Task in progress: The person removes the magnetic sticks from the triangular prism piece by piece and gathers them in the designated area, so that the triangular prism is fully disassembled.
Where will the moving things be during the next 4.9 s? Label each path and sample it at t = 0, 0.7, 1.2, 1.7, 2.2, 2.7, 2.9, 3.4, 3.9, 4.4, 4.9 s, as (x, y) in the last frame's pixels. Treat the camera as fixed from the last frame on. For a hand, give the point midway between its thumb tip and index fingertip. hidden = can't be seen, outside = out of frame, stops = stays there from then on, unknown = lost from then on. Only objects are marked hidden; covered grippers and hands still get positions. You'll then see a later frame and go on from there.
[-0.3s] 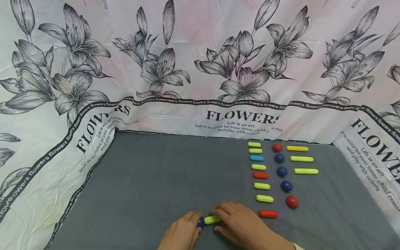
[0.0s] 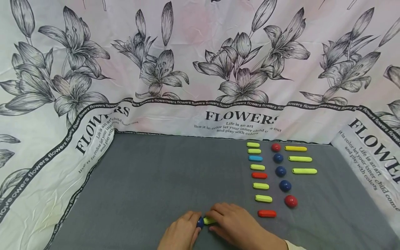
short yellow-green magnetic stick: (211, 220) (212, 221) (213, 220) (237, 214) (264, 218) (271, 226) stops
right hand: (211, 223) (208, 223) (211, 220) (232, 217) (261, 221) (268, 231) (267, 233) (266, 233) (267, 232) (257, 225) (223, 226)

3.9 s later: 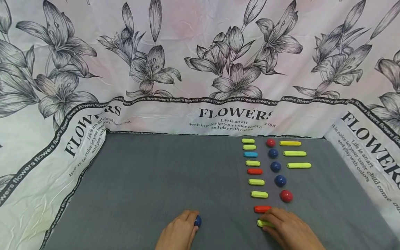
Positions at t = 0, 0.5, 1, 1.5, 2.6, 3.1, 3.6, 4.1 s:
dark blue magnetic ball: (197, 221) (197, 221) (195, 221) (193, 222) (204, 224) (245, 205) (285, 209) (292, 215)
left hand: (203, 222) (202, 222) (202, 220) (197, 216) (195, 216) (197, 215) (200, 215) (201, 215)
right hand: (263, 228) (253, 222) (219, 224) (203, 227) (206, 227) (243, 210) (282, 212) (291, 218)

